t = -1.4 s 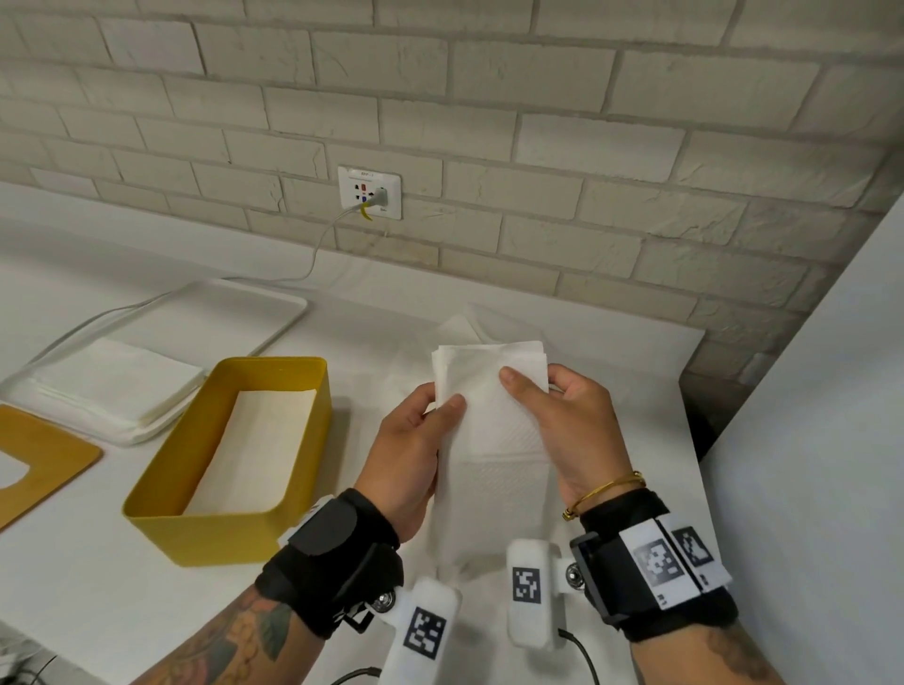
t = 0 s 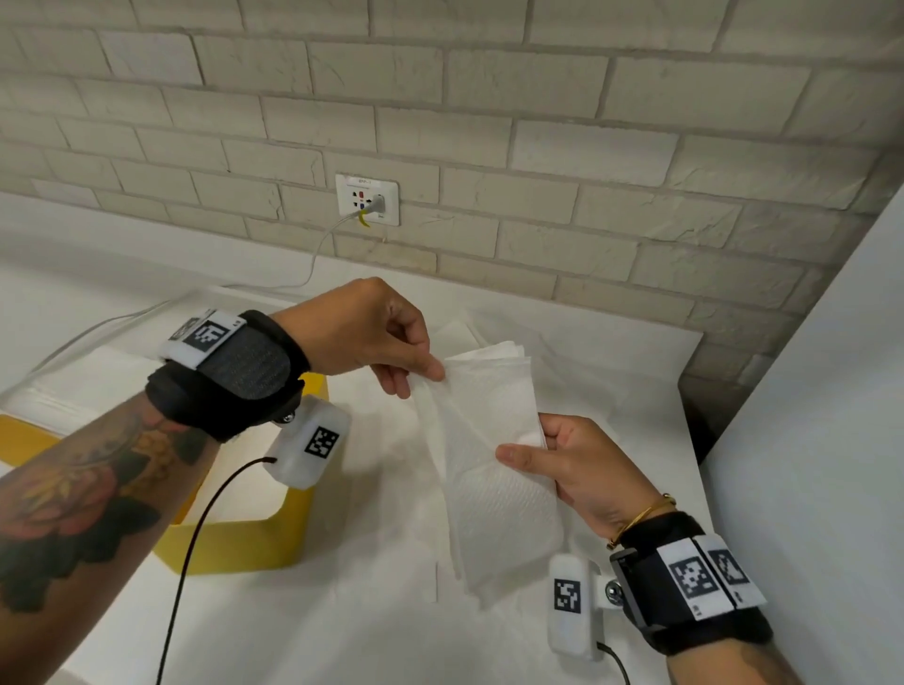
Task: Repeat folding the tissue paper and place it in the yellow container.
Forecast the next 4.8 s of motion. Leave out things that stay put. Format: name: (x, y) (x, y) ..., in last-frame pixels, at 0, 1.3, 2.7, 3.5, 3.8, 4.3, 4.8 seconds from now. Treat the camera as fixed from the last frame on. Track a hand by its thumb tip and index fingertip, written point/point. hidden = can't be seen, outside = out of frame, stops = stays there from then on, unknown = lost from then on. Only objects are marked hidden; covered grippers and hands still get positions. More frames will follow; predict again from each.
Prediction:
stack of folded white tissues: (490, 466) (490, 444) (462, 425) (270, 440) (265, 466) (259, 464) (245, 442)
left hand: (443, 373)/(423, 370) (472, 453)/(480, 404) (437, 434)/(430, 397) (163, 437)/(180, 455) stops
right hand: (501, 453)/(494, 430) (507, 418)/(501, 398) (473, 431)/(465, 400) (274, 418)/(281, 377) (266, 440)/(287, 396) (248, 432)/(276, 392) (172, 502)/(197, 520)

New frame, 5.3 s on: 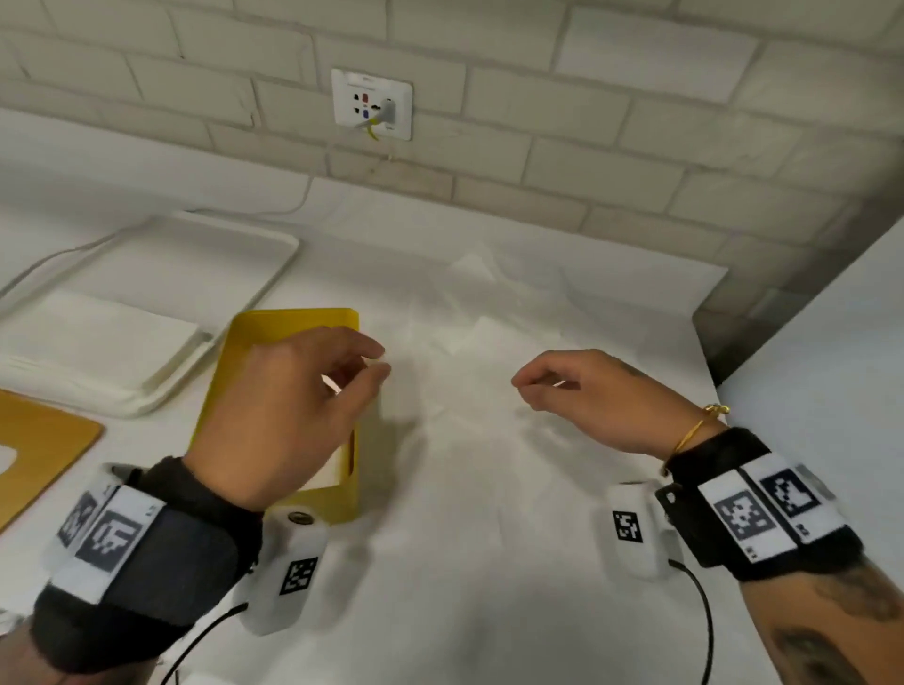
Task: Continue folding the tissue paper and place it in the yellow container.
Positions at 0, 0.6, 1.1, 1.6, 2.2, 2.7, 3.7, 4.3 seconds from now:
bunch of folded white tissues: hidden (616, 514) (638, 509) (601, 476) (509, 445) (483, 496) (487, 509) (481, 450)
white tissue sheet: hidden hidden hidden hidden hidden (617, 463) (658, 418) (667, 472)
left hand: (384, 367)/(389, 361) (595, 504)/(580, 477) (629, 474)/(617, 422) (593, 472)/(549, 422) (488, 379)/(508, 386) (469, 424)/(485, 433) (474, 445)/(488, 459) (466, 379)/(481, 383)
right hand: (521, 387)/(508, 388) (640, 468)/(628, 458) (646, 461)/(633, 457) (610, 446)/(597, 431) (551, 523)/(552, 528) (646, 447)/(662, 447) (693, 334)/(709, 349) (695, 397)/(676, 372)

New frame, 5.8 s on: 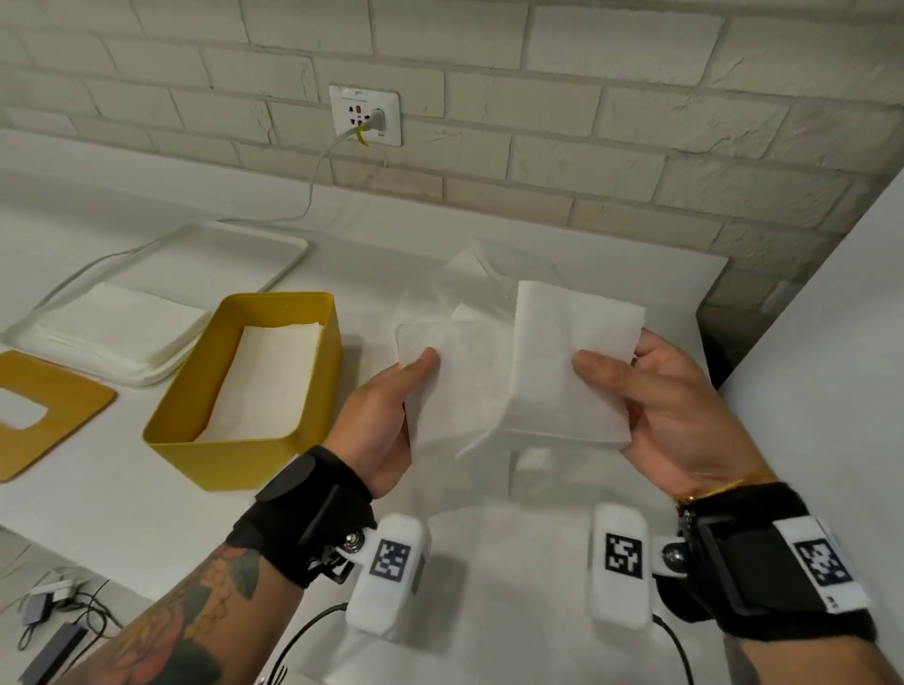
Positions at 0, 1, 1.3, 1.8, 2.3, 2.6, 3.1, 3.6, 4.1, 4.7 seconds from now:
bunch of folded white tissues: (455, 403) (460, 421) (439, 408) (504, 399) (488, 437) (449, 415) (442, 442) (434, 444) (420, 450) (408, 406)
white tissue sheet: hidden hidden hidden hidden hidden hidden (566, 437) (578, 389) (551, 441) (574, 399)
left hand: (435, 355)/(464, 360) (424, 336)/(458, 352) (404, 324)/(434, 337) (476, 405)/(492, 409) (473, 380)/(483, 385) (426, 346)/(451, 357) (420, 374)/(437, 381) (415, 379)/(431, 392) (398, 386)/(419, 393) (379, 342)/(399, 346)
right hand: (584, 364)/(559, 325) (463, 450)/(463, 420) (474, 493)/(479, 468) (512, 385)/(509, 380) (492, 407)/(486, 396) (453, 481)/(452, 450) (559, 395)/(569, 412) (601, 353)/(611, 340) (601, 417)/(606, 396) (640, 331)/(651, 319)

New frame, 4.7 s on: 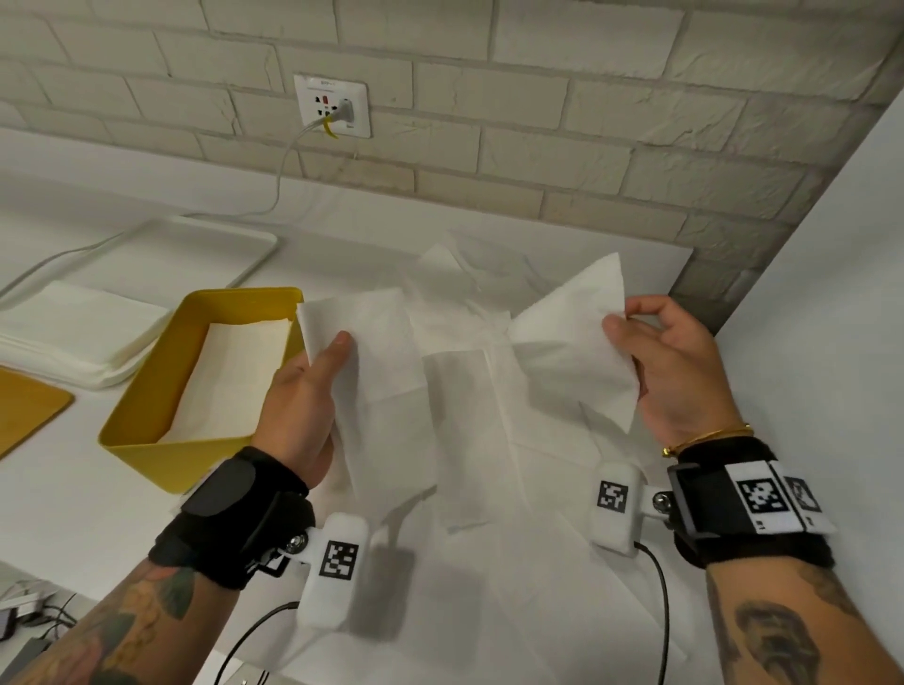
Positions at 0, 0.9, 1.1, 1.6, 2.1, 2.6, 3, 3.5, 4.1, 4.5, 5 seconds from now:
bunch of folded white tissues: (379, 400) (433, 436) (443, 430) (405, 415) (433, 458) (437, 467) (439, 461) (439, 459) (409, 391) (439, 396) (453, 356)
white tissue sheet: (544, 388) (450, 431) hidden hidden hidden hidden hidden hidden hidden hidden hidden
white tissue sheet: hidden hidden hidden (545, 399) (543, 398) (557, 388) (453, 452) hidden hidden hidden hidden
left hand: (347, 336)/(368, 340) (386, 339)/(437, 361) (411, 367)/(440, 380) (365, 343)/(390, 350) (407, 386)/(432, 405) (411, 393)/(432, 411) (408, 373)/(446, 393) (376, 361)/(441, 386) (365, 318)/(405, 338) (410, 321)/(446, 339) (438, 361)/(437, 320)
right hand: (606, 320)/(616, 308) (461, 385)/(474, 367) (451, 396)/(467, 376) (558, 390)/(567, 389) (562, 377)/(570, 377) (577, 322)/(582, 307) (464, 389)/(474, 360) (453, 406)/(465, 381) (430, 473)/(453, 432) (449, 392)/(464, 359) (477, 349)/(474, 316)

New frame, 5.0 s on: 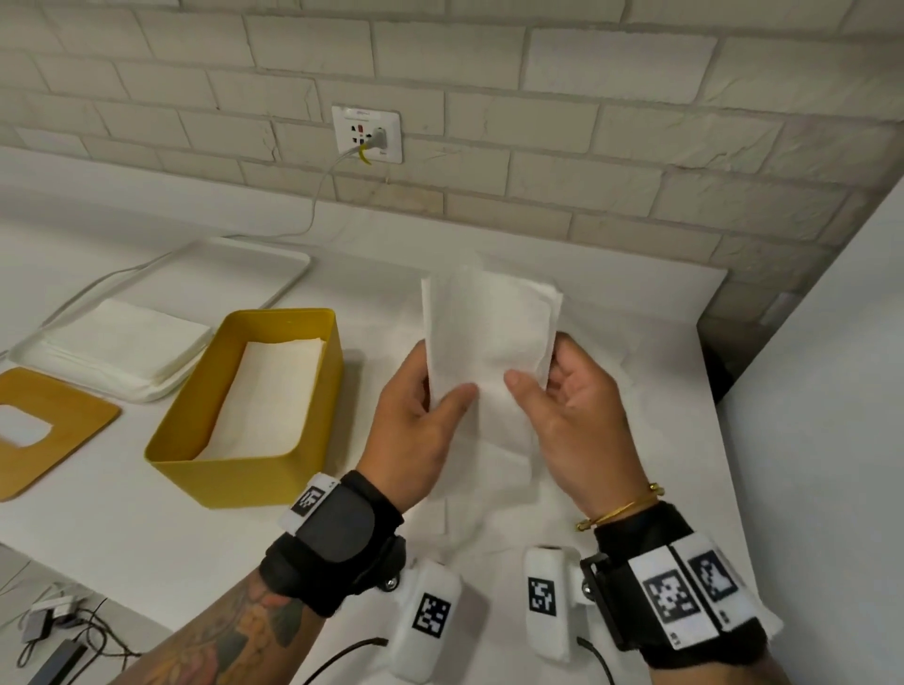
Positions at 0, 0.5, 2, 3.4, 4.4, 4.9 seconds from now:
bunch of folded white tissues: (484, 381) (465, 389) (431, 455) (397, 456) (439, 449) (447, 456)
white tissue sheet: hidden hidden (564, 444) (490, 456) (443, 435) hidden
left hand: (469, 385)/(469, 345) (450, 383)/(457, 360) (425, 431)/(437, 439) (398, 431)/(410, 434) (416, 410)/(464, 414) (379, 392)/(450, 406)
right hand: (509, 375)/(507, 342) (476, 442)/(478, 405) (579, 422)/(594, 412) (511, 423)/(521, 418) (459, 415)/(466, 388) (461, 429)/(476, 402)

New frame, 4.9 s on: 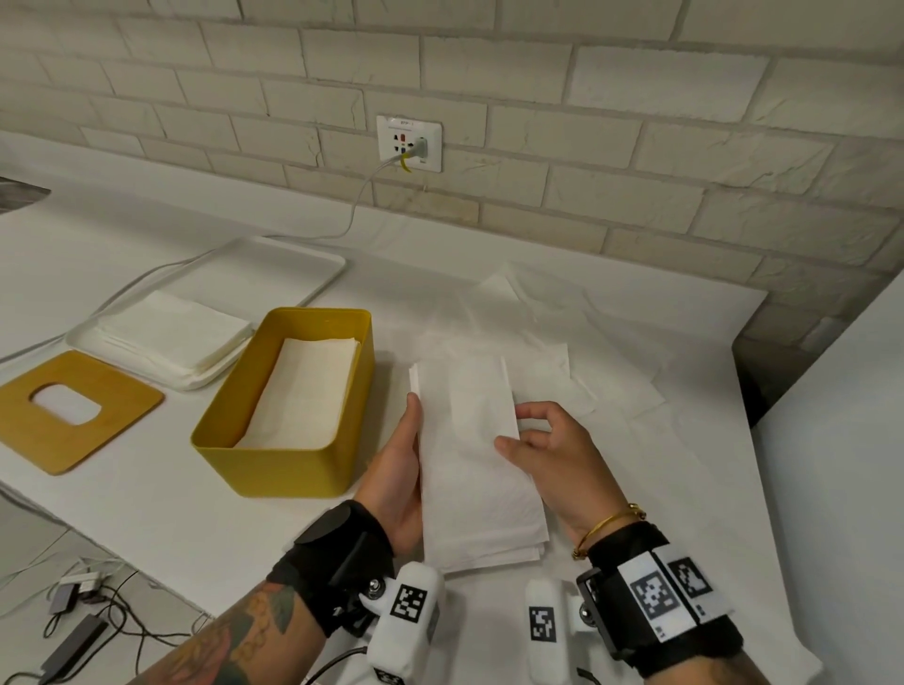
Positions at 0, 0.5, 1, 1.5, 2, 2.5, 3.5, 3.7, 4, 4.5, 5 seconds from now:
bunch of folded white tissues: (476, 462) (451, 430) (437, 439) (445, 451) (446, 438) (471, 467) (452, 446) (474, 450) (467, 459) (474, 449) (494, 459)
white tissue sheet: hidden hidden (528, 401) (528, 401) (570, 356) (542, 459) (616, 398) (569, 413) (511, 471) (520, 450) (510, 459)
left hand: (413, 395)/(481, 413) (430, 384)/(456, 392) (415, 394)/(433, 394) (425, 403)/(446, 410) (430, 393)/(450, 399) (455, 414)/(491, 434) (431, 399)/(448, 392) (456, 395)/(479, 389) (457, 399)/(491, 404) (458, 407)/(478, 393) (460, 389)/(494, 385)
right hand: (491, 436)/(507, 411) (471, 509)/(497, 443) (571, 425)/(573, 413) (565, 400)/(565, 378) (619, 332)/(630, 296) (607, 417)/(616, 397) (635, 378)/(660, 288) (570, 387)/(597, 287) (531, 416)/(572, 354) (557, 419)/(561, 418) (529, 402)/(537, 364)

